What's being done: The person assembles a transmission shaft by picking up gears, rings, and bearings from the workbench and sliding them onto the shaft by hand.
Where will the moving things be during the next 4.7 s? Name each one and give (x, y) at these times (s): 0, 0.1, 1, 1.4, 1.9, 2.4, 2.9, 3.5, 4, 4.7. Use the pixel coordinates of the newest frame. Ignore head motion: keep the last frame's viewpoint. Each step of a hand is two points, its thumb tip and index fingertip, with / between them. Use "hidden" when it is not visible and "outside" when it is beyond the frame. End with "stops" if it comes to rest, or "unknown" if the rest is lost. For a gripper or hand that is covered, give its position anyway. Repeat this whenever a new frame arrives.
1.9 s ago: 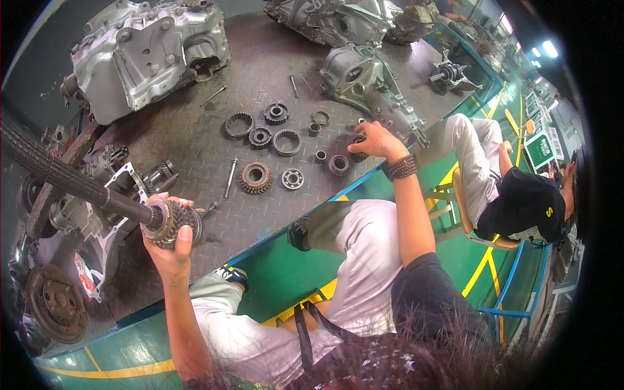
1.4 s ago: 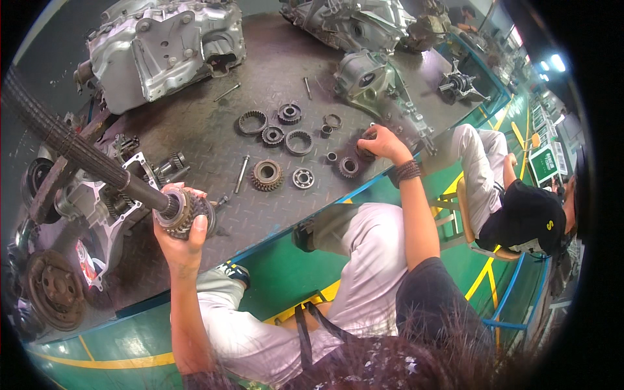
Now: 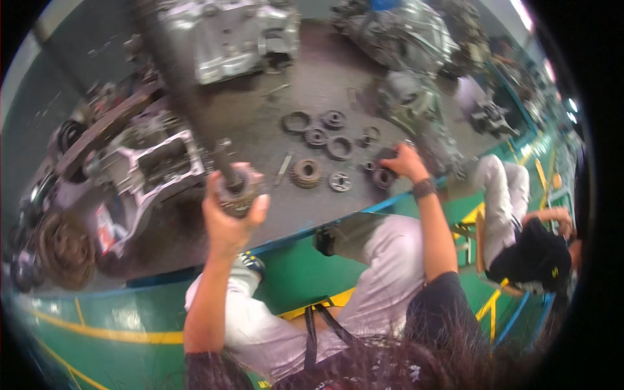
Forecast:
long splined transmission shaft with gears: (210, 136) (242, 137) (256, 130) (254, 127) (238, 131) (215, 130) (222, 136) (234, 126) (237, 123) (259, 124)
small helical gear: (388, 157) (393, 157) (372, 129) (338, 148) (338, 142) (408, 148) (400, 163) (405, 166) stops
dark splined synchronizer hub: (333, 120) (333, 120) (333, 120) (333, 120) (333, 120) (333, 120) (333, 120) (331, 118) (310, 67) outside
left hand: (263, 195)/(237, 164) (279, 193)/(254, 164) (282, 188)/(258, 158) (280, 185)/(257, 156) (272, 185)/(250, 162) (263, 183)/(241, 162) (268, 189)/(244, 161) (270, 186)/(249, 160) (268, 183)/(249, 157) (282, 180)/(262, 157)
right hand: (380, 160)/(394, 146) (386, 160)/(399, 147) (386, 113)/(364, 108) (359, 130)/(334, 122) (363, 121)/(324, 126) (397, 153)/(404, 134) (395, 161)/(401, 137) (328, 124)/(326, 103) (332, 49)/(297, 60) outside

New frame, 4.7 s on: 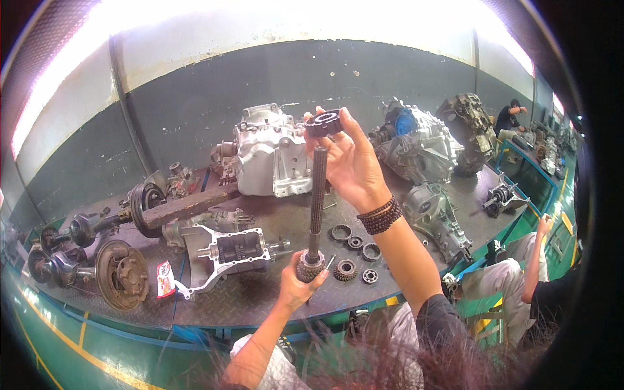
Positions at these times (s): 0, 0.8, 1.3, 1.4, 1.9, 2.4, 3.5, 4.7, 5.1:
long splined transmission shaft with gears: (315, 230) (300, 218) (307, 224) (312, 224) (319, 214) (307, 228) (313, 228) (308, 219) (316, 217)
dark splined synchronizer hub: (325, 123) (297, 231) (299, 252) (300, 252) (301, 233) (320, 115) (284, 138) (295, 246) (298, 252)
right hand: (347, 109)/(322, 111) (297, 247)/(300, 202) (304, 269)/(303, 231) (305, 270)/(305, 232) (309, 245)/(309, 207) (347, 103)/(326, 99) (290, 125)/(280, 129) (309, 263)/(292, 233) (314, 271)/(296, 241)

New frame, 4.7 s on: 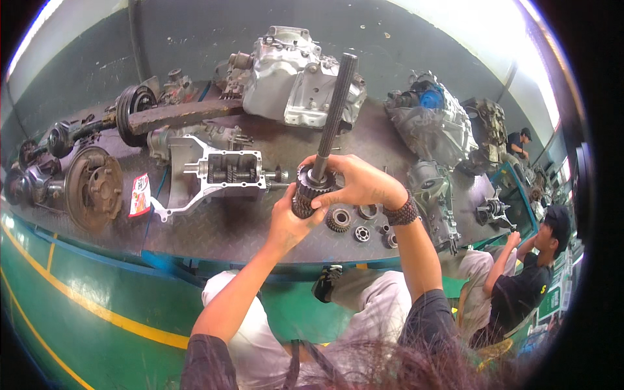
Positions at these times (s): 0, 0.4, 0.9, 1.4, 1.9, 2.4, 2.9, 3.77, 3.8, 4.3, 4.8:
long splined transmission shaft with gears: (323, 154) (332, 154) (335, 163) (339, 173) (307, 174) (299, 175) (315, 176) (317, 170) (317, 170) (309, 167) (310, 172)
dark splined synchronizer hub: (316, 179) (322, 186) (319, 195) (320, 200) (305, 199) (300, 201) (309, 199) (313, 198) (314, 198) (304, 194) (305, 196)
large internally toothed sleeve ring: (346, 178) (346, 178) (346, 178) (346, 178) (346, 178) (338, 177) (395, 71) (318, 201) (318, 201) (307, 193) (306, 196)
left hand: (327, 206)/(311, 187) (333, 210)/(315, 186) (332, 216)/(314, 185) (332, 226)/(318, 189) (322, 222)/(314, 202) (319, 223)/(311, 202) (325, 222)/(316, 200) (323, 225)/(318, 199) (322, 225)/(317, 199) (320, 217)/(316, 198) (324, 211)/(320, 197)
right hand: (318, 203)/(306, 164) (322, 213)/(308, 174) (313, 220)/(309, 174) (304, 206)/(306, 174) (367, 158)/(372, 140) (330, 179)/(343, 163) (419, 76)/(379, 43) (315, 218)/(302, 169) (311, 216)/(302, 167) (294, 207)/(316, 164) (294, 206)/(322, 167)

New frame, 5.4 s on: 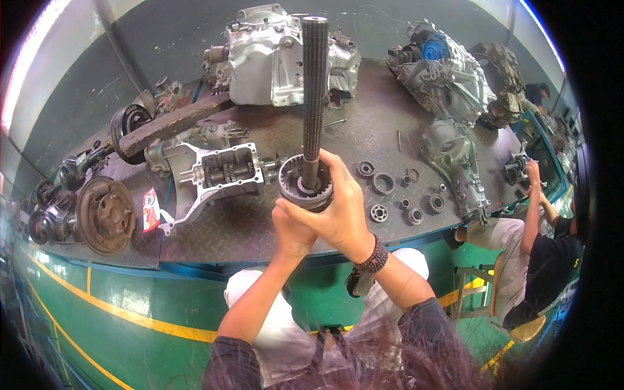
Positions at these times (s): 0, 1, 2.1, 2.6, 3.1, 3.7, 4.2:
left hand: (322, 197)/(313, 181) (318, 200)/(280, 169) (317, 205)/(255, 169) stops
right hand: (283, 200)/(315, 149) (283, 204)/(308, 148) (288, 208)/(299, 150) (281, 206)/(306, 150) (282, 205)/(314, 152) (284, 202)/(321, 153) (286, 208)/(315, 151)

